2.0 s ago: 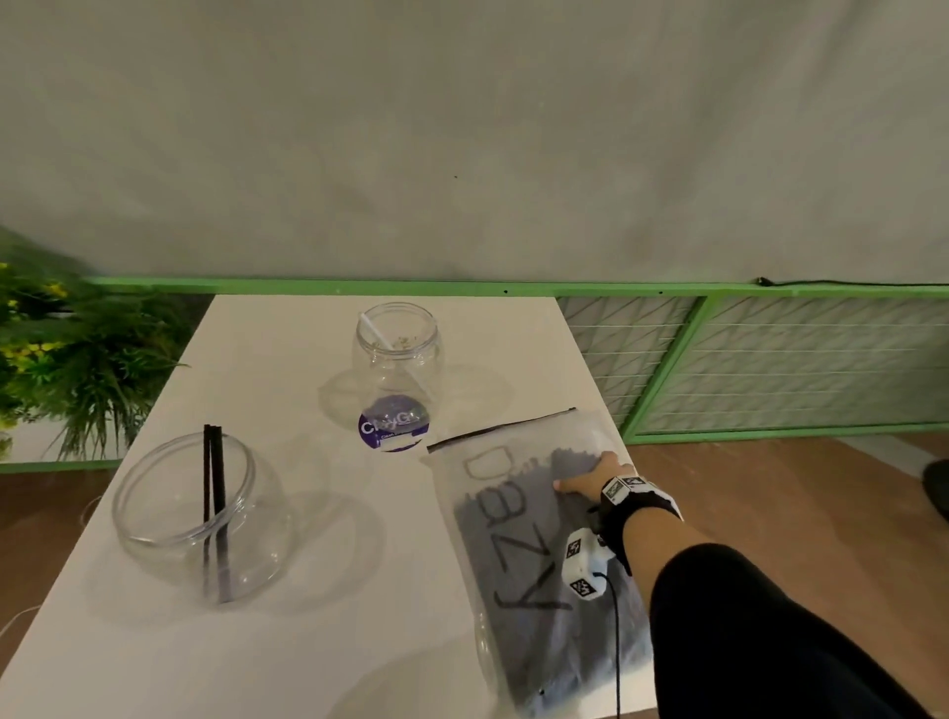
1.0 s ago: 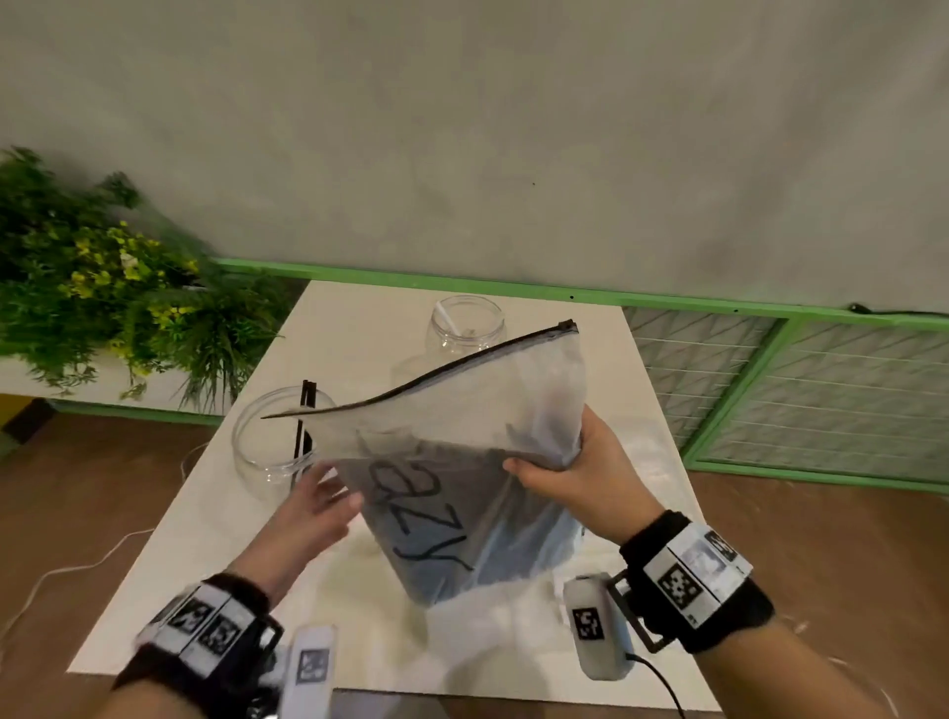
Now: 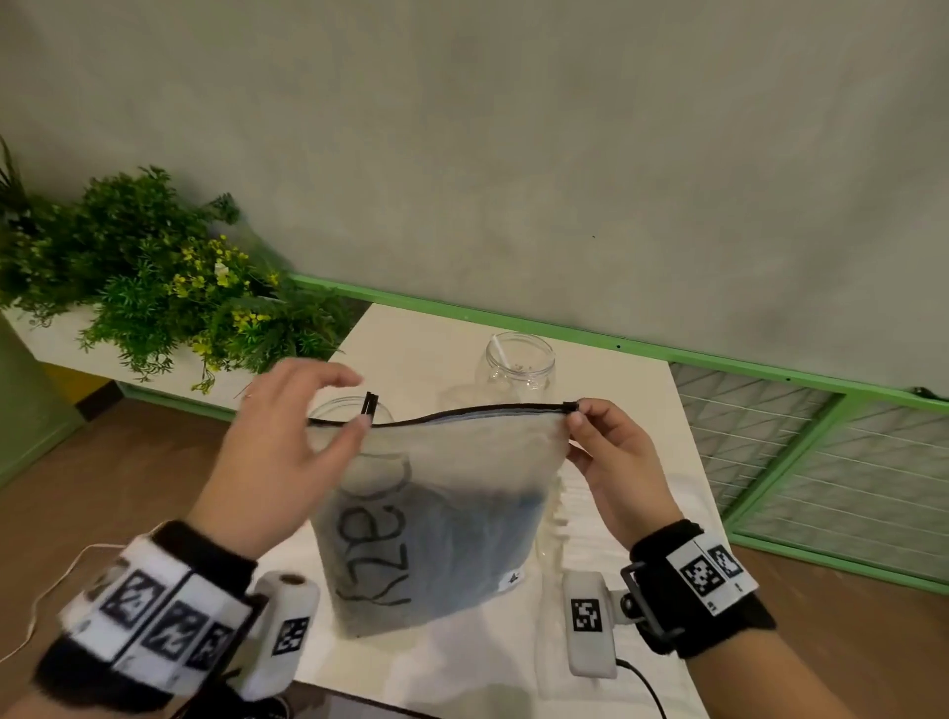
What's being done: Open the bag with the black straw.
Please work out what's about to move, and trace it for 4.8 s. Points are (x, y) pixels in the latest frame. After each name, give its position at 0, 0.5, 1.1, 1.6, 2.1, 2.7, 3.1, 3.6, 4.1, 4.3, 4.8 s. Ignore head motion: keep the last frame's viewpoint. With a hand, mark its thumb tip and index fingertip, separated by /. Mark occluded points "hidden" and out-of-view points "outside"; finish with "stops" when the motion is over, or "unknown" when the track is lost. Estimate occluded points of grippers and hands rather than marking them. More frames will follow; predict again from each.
frosted Dazy zip bag: (433, 516) (475, 544) (451, 508) (467, 516) (474, 529) (467, 542) (471, 524) (456, 541) (446, 533) (441, 543) (448, 559)
bundle of black straws: hidden hidden hidden hidden hidden (461, 476) (430, 464) (427, 484) (411, 482) (408, 495) (435, 510)
left hand: (368, 414)/(366, 386) (569, 420)/(548, 420) (314, 407)/(307, 407) (441, 455)/(442, 434) (485, 479)/(488, 472) (443, 505)/(440, 440) (398, 415)/(417, 403) (400, 460)/(417, 393) (354, 414)/(398, 398) (359, 438)/(406, 410) (387, 506)/(409, 418)
right hand: (578, 421)/(571, 415) (564, 431)/(559, 435) (603, 413)/(604, 413) (604, 420)/(599, 420) (529, 491)/(505, 448) (554, 476)/(532, 484) (544, 431)/(520, 435) (518, 490)/(516, 486) (540, 464)/(514, 489) (509, 497)/(515, 493) (536, 549)/(501, 549)

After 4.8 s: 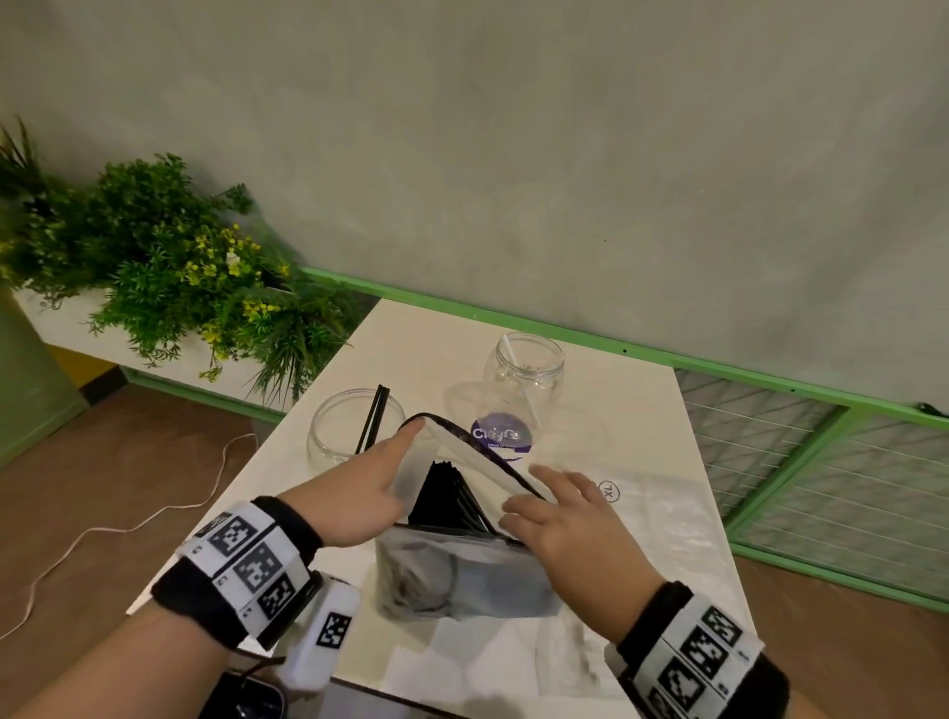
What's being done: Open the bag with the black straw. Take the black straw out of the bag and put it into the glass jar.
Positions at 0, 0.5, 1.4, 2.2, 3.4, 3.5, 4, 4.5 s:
frosted Dazy zip bag: (460, 551) (459, 572) (458, 571) (437, 587) (418, 552) (417, 552) (414, 576) (408, 576)
bundle of black straws: (448, 503) (464, 524) (467, 514) (436, 501) (454, 489) (450, 489) (429, 500) (446, 488)
left hand: (401, 497)/(425, 411) (417, 478)/(420, 447) (406, 564)/(423, 511) (443, 548)/(412, 451) (368, 497)/(376, 480) (362, 498)/(373, 490) (388, 519)/(389, 530) (376, 538)/(412, 480)
right hand: (546, 544)/(511, 543) (537, 545)/(505, 546) (496, 581)/(464, 513) (442, 555)/(441, 470) (474, 504)/(482, 481) (475, 505)/(483, 474) (438, 530)/(421, 496) (407, 605)/(410, 529)

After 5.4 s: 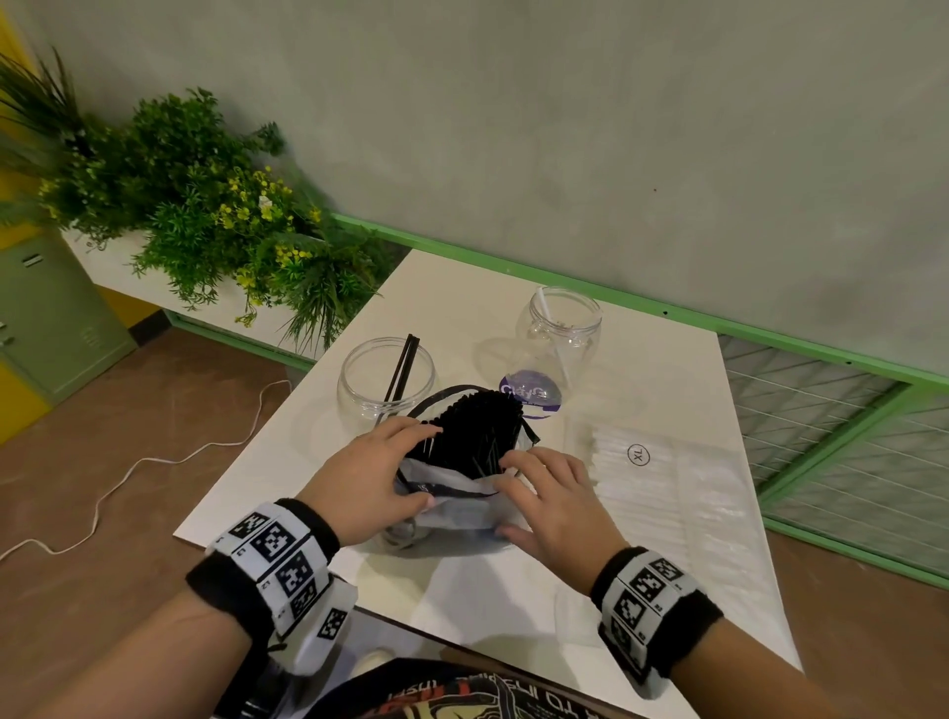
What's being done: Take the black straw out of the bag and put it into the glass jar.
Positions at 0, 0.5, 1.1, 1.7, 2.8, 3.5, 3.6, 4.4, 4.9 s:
frosted Dazy zip bag: (457, 507) (457, 506) (439, 502) (430, 510) (446, 499) (430, 490) (428, 492) (436, 500) (421, 502)
bundle of black straws: (474, 433) (472, 433) (472, 428) (456, 433) (464, 422) (458, 418) (455, 421) stops
left hand: (435, 494)/(444, 423) (432, 494)/(437, 423) (404, 478)/(419, 481) (397, 480)/(403, 473) (381, 466)/(403, 424) (425, 496)/(403, 461) (419, 492)/(396, 471) (394, 473)/(405, 449) (377, 471)/(396, 433)
right hand: (498, 533)/(499, 489) (506, 534)/(499, 493) (462, 509)/(461, 486) (458, 519)/(450, 511) (465, 462)/(479, 441) (454, 509)/(454, 494) (458, 507)/(454, 504) (453, 505)/(464, 449) (435, 489)/(447, 461)

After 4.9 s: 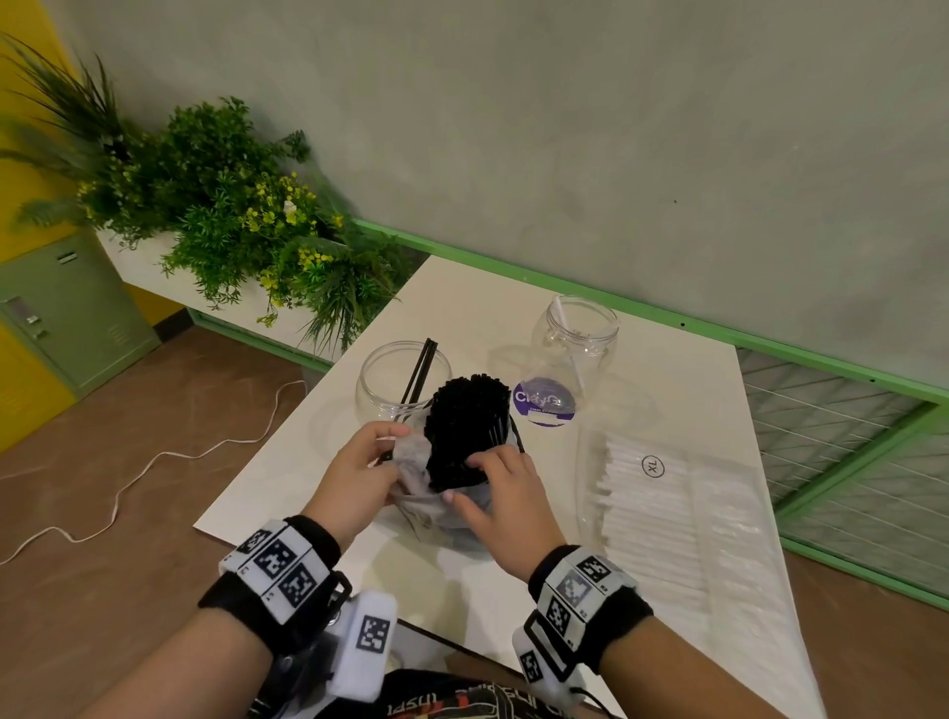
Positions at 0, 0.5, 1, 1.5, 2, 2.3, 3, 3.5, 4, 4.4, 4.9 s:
frosted Dazy zip bag: (436, 504) (432, 501) (428, 501) (435, 506) (471, 516) (477, 510) (475, 516) (469, 518) (471, 515) (471, 490) (470, 497)
left hand: (394, 472)/(413, 435) (412, 469)/(411, 457) (382, 469)/(385, 461) (447, 524)/(429, 459) (445, 466)/(434, 455) (439, 454)/(421, 455) (461, 514)/(423, 452) (466, 540)/(434, 468) (444, 527)/(440, 463) (427, 494)/(429, 455) (456, 493)/(443, 458)
right hand: (450, 491)/(462, 464) (423, 505)/(452, 461) (422, 503)/(449, 464) (450, 497)/(453, 469) (475, 461)/(476, 425) (504, 462)/(510, 418) (531, 534)/(516, 499) (506, 530)/(507, 519) (497, 533)/(506, 533) (499, 502)/(515, 513) (488, 494)/(495, 478)

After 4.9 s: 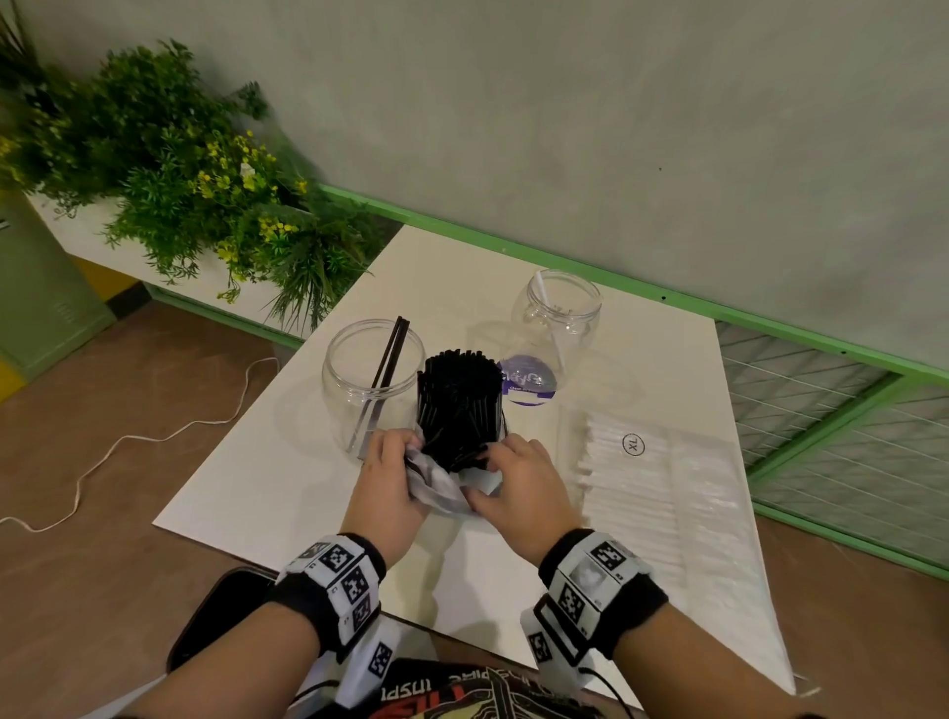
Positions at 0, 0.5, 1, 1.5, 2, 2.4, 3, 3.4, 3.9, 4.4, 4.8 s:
frosted Dazy zip bag: (448, 488) (429, 497) (439, 509) (448, 503) (456, 517) (446, 516) (438, 520) (457, 516) (462, 522) stops
bundle of black straws: (460, 409) (455, 412) (454, 416) (454, 410) (451, 421) (444, 405) (449, 417) (449, 423) (446, 427) (451, 440) (464, 440)
left hand: (434, 483)/(419, 448) (439, 490)/(413, 457) (426, 499)/(411, 467) (467, 509)/(432, 458) (417, 507)/(424, 457) (448, 489)/(422, 444) (430, 468)/(426, 450) (421, 470)/(418, 455) (425, 480)/(422, 473) (424, 469)/(404, 445) (426, 475)/(414, 435)
right hand: (467, 486)/(475, 467) (430, 489)/(443, 444) (451, 470)/(455, 443) (456, 462)/(458, 444) (463, 493)/(467, 465) (422, 476)/(418, 428) (445, 488)/(443, 477) (489, 444)/(515, 426) (469, 481)/(489, 450) (536, 504)/(520, 489) (500, 526)/(512, 473)

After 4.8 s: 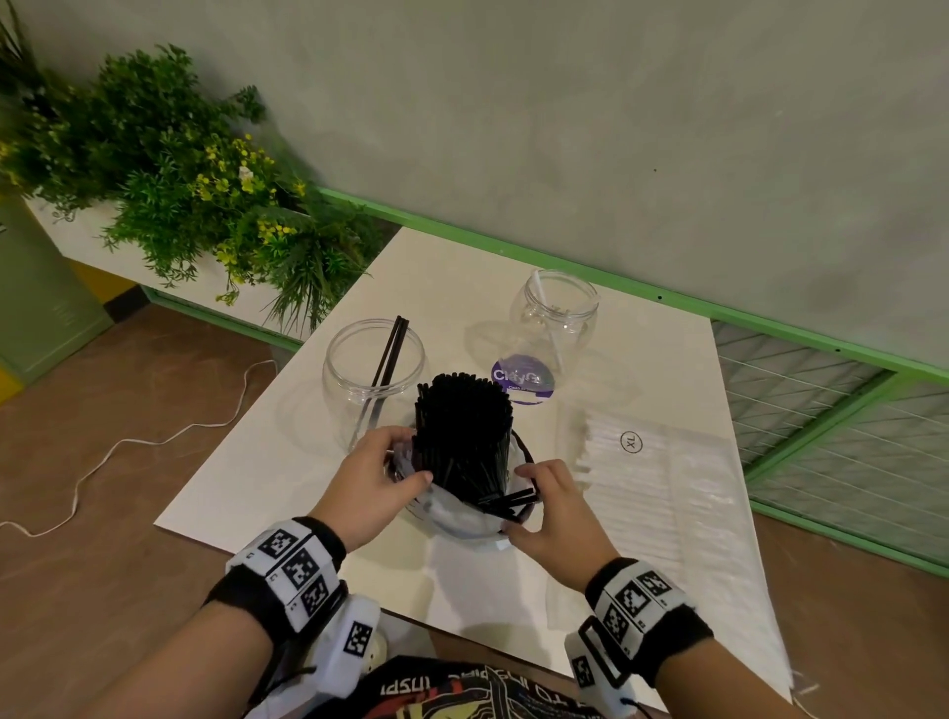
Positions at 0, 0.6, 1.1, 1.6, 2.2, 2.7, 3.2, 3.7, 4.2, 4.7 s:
frosted Dazy zip bag: (466, 517) (455, 525) (457, 525) (455, 528) (461, 523) (464, 526) (456, 523) (435, 548) (241, 508) (228, 461)
bundle of black straws: (464, 437) (474, 437) (460, 435) (458, 433) (469, 439) (475, 449) (487, 455) (453, 456) (266, 424) (243, 379)
left hand: (426, 472)/(414, 432) (438, 504)/(449, 429) (454, 490)/(440, 441) (468, 491)/(444, 450) (437, 448)/(431, 443) (434, 497)/(437, 437) (427, 485)/(407, 493) (391, 471)/(416, 469) (205, 437)/(238, 438) (195, 383)/(221, 387)
right hand: (501, 523)/(512, 470) (448, 508)/(513, 398) (444, 474)/(510, 382) (437, 469)/(495, 393) (459, 507)/(510, 421) (487, 490)/(504, 452) (474, 525)/(518, 438) (443, 531)/(462, 465) (251, 480)/(283, 412) (246, 428)/(273, 367)

